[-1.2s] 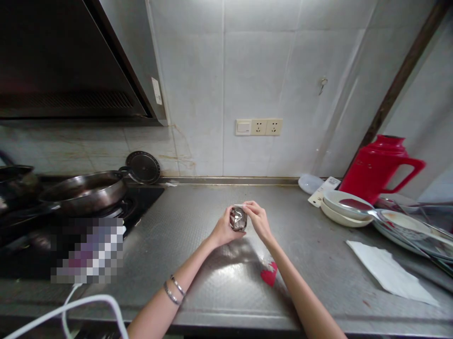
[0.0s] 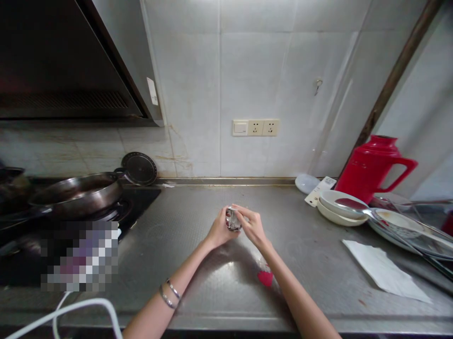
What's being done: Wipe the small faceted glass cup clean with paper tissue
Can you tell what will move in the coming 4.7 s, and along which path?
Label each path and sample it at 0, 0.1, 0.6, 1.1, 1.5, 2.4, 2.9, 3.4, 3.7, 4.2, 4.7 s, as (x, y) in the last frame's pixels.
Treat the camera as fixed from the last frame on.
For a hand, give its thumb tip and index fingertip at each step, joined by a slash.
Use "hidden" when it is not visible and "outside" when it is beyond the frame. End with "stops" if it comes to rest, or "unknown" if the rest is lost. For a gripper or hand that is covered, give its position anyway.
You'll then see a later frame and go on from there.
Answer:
small faceted glass cup: (232, 219) (231, 219) (229, 218) (230, 215) (230, 216) (227, 213) (226, 210) (227, 210) (228, 210) (233, 214) (231, 215)
small folded white tissue: (232, 210) (230, 209) (228, 212) (240, 205) (234, 207) (229, 211) (230, 213) (235, 203) (236, 205) (241, 206) (242, 215)
left hand: (239, 233)/(233, 209) (240, 232)/(233, 210) (241, 230)/(231, 210) (241, 227)/(229, 210) (243, 226)/(233, 210) (239, 223)/(232, 213) (237, 218)/(229, 210) (241, 219)/(230, 208) (239, 220)/(231, 209) (242, 230)/(227, 198) (242, 229)/(231, 206)
right hand: (235, 212)/(229, 209) (235, 214)/(229, 209) (233, 222)/(224, 214) (244, 209)/(237, 206) (238, 213)/(231, 212) (234, 220)/(227, 212) (237, 217)/(230, 213) (234, 214)/(232, 202) (232, 216)/(232, 202) (240, 208)/(234, 208) (242, 207)/(240, 212)

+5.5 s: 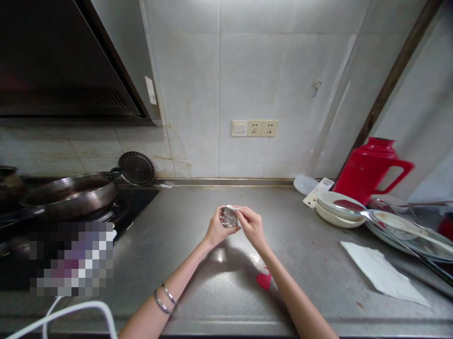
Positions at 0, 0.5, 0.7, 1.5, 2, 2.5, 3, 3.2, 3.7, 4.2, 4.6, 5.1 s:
right hand: (237, 212)/(230, 210) (240, 209)/(235, 209) (236, 214)/(229, 215) (243, 209)/(238, 211) (233, 218)/(225, 213) (242, 210)/(235, 209) (232, 221)/(223, 217) (230, 225)/(221, 222) (244, 209)/(239, 211) (235, 218)/(230, 221) (244, 207)/(240, 210) (231, 221)/(230, 206)

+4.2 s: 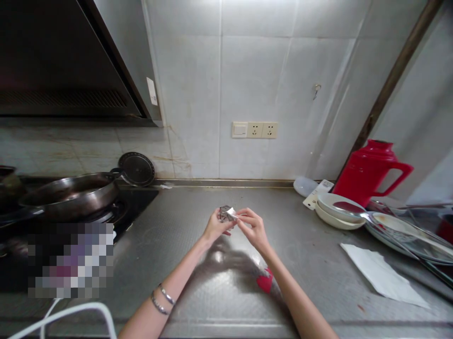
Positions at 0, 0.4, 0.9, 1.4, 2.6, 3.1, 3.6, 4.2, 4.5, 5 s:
small faceted glass cup: (225, 214) (229, 216) (230, 217) (232, 223) (232, 223) (235, 224) (233, 222) stops
small folded white tissue: (232, 213) (242, 212) (233, 207) (235, 211) (231, 215) (235, 211) (231, 217) (237, 212) (233, 212) (236, 209)
left hand: (239, 220)/(229, 213) (240, 227)/(230, 213) (239, 229)/(232, 210) (240, 240)/(230, 205) (242, 235)/(233, 213) (243, 241)/(235, 215) unknown
right hand: (237, 219)/(232, 222) (246, 209)/(241, 211) (232, 223)/(231, 208) (235, 213)/(232, 213) (236, 220)/(230, 220) (241, 213)/(235, 215) (234, 225)/(226, 225) (241, 212)/(236, 216) (238, 217)/(233, 218) (240, 211)/(235, 211)

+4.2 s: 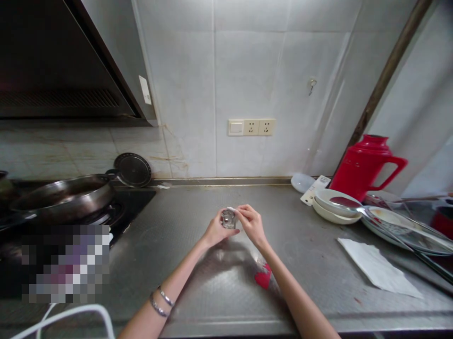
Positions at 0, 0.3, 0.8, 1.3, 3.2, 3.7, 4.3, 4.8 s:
left hand: (239, 231)/(230, 212) (238, 227)/(229, 211) (239, 231)/(230, 211) (236, 239)/(226, 203) unknown

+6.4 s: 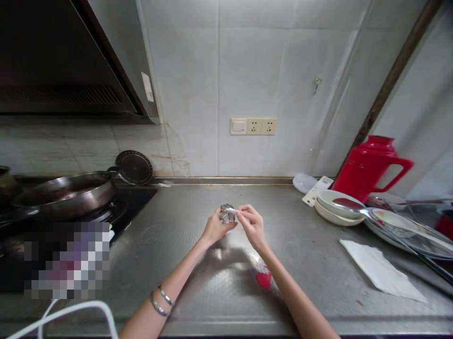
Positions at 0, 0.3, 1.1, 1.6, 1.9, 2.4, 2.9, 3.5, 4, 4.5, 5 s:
small faceted glass cup: (227, 214) (227, 214) (231, 216) (234, 215) (231, 218) (234, 220) (233, 221) (229, 217) stops
small folded white tissue: (233, 211) (233, 206) (236, 205) (240, 204) (238, 209) (237, 207) (231, 210) (229, 213) (230, 210) (239, 207) (233, 207)
left hand: (237, 224)/(229, 214) (240, 223)/(233, 213) (241, 228)/(235, 214) (240, 240)/(222, 199) (240, 237)/(231, 205) (242, 239)/(233, 209) (241, 236)/(233, 210) (239, 230)/(229, 209) (237, 229)/(228, 209) (241, 231)/(230, 209) (242, 227)/(233, 211)
right hand: (238, 213)/(233, 219) (238, 212)/(233, 215) (239, 209)/(234, 207) (236, 210)/(234, 206) (238, 207)/(232, 211) (242, 207)/(236, 211) (237, 214)/(229, 213) (236, 216)/(229, 218) (232, 219)/(224, 215) (244, 210)/(237, 214) (240, 212)/(235, 221)

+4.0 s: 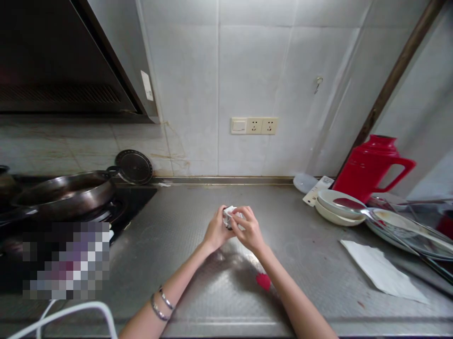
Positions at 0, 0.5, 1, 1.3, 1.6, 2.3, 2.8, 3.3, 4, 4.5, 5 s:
small folded white tissue: (230, 210) (239, 208) (233, 208) (239, 214) (233, 207) (225, 214) (234, 203) (239, 203) (239, 209) (233, 207) (236, 205)
right hand: (232, 219)/(224, 215) (244, 210)/(237, 214) (240, 212)/(235, 221) (244, 211)/(238, 217) (238, 213)/(231, 213) (231, 220)/(225, 223) (235, 211)/(231, 203) (234, 213)/(234, 204) (242, 207)/(239, 209) (238, 211)/(231, 210) (241, 209)/(234, 208)

